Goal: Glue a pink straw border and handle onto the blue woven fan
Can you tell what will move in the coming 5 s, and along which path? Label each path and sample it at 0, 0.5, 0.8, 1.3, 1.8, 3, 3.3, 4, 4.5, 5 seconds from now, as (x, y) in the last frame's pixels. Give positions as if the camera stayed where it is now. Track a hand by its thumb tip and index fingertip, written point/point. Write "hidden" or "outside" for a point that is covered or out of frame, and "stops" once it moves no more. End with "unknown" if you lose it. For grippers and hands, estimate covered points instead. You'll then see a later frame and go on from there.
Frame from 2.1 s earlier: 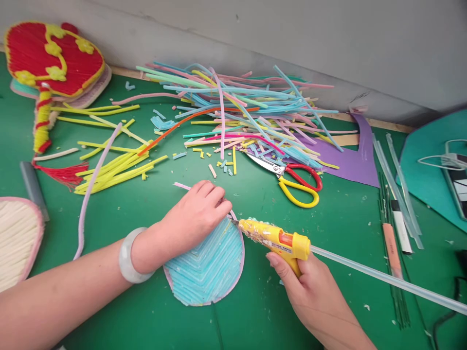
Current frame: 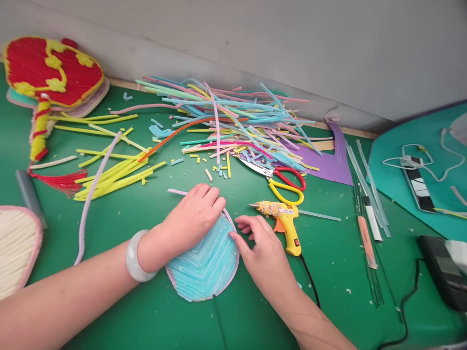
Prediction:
left hand: (213, 207)/(214, 212) (212, 205)/(214, 211) (210, 205)/(211, 212) (212, 197)/(219, 196) (216, 214)/(218, 217) (218, 215)/(226, 210) (217, 214)/(224, 216) stops
right hand: (234, 233)/(234, 224) (233, 230)/(229, 221) (232, 231)/(228, 220) (231, 231)/(228, 221) (231, 230)/(229, 221) (231, 229)/(228, 219) (231, 229)/(228, 219) (232, 235)/(225, 223) stops

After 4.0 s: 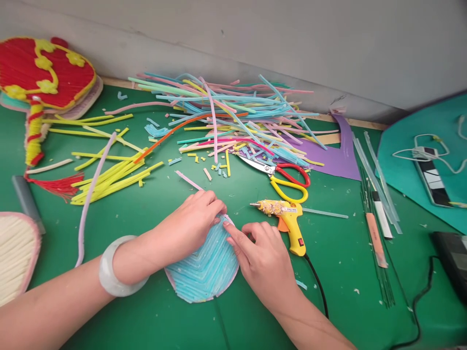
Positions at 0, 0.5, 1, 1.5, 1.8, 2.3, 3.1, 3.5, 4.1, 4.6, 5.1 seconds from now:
right hand: (232, 237)/(225, 225) (231, 237)/(225, 223) (229, 240)/(222, 226) (230, 238)/(223, 225) (230, 238)/(223, 224) (246, 230)/(239, 217) (408, 288)/(406, 287) unknown

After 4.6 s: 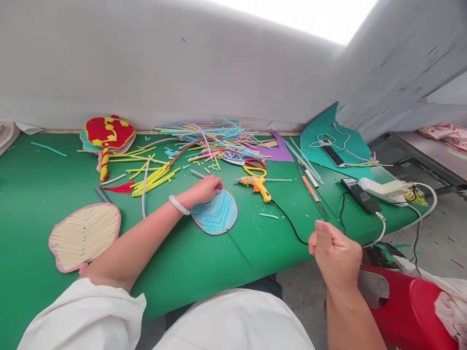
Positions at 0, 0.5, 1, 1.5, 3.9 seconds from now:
right hand: (316, 221)/(314, 247) (257, 205)/(255, 206) (237, 208)/(235, 206) (236, 205)/(236, 205) unknown

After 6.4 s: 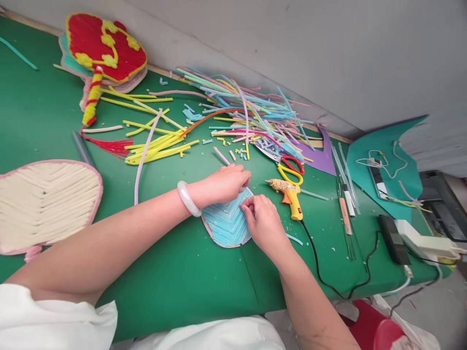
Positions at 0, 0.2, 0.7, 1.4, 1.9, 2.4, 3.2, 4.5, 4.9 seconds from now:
right hand: (243, 206)/(244, 210) (239, 212)/(238, 217) (217, 224)/(216, 227) (222, 227)/(220, 231) (275, 222)/(280, 221) (326, 224)/(328, 220) (236, 221)/(233, 224) (310, 211)/(308, 209) (372, 241)/(364, 241)

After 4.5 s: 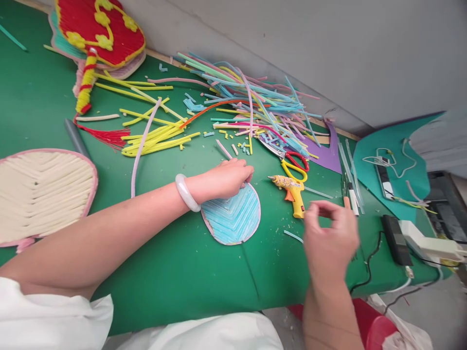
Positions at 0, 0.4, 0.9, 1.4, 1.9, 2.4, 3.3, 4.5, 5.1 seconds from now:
right hand: (314, 209)/(313, 207) (376, 241)/(368, 240) (359, 232)/(355, 225) (239, 243)/(236, 242) (241, 242)/(238, 246) (238, 240)/(233, 240) (242, 239)/(235, 243) (235, 202)/(231, 206) (244, 203)/(238, 202)

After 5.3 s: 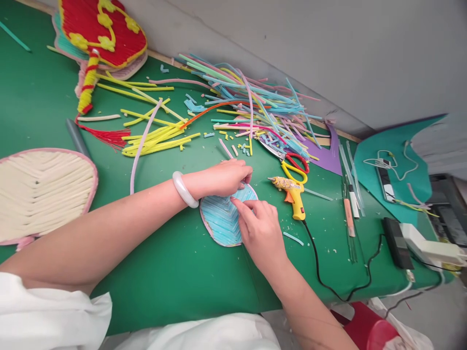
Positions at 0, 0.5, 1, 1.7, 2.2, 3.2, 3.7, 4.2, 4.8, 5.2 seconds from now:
right hand: (243, 211)/(232, 202) (246, 216)/(232, 209) (244, 200)/(239, 200) (246, 201)/(242, 198) (317, 195)/(313, 192) (247, 202)/(245, 208) (253, 204)/(249, 203) (253, 201)/(248, 199) (222, 221)/(213, 211) (265, 197)/(262, 189)

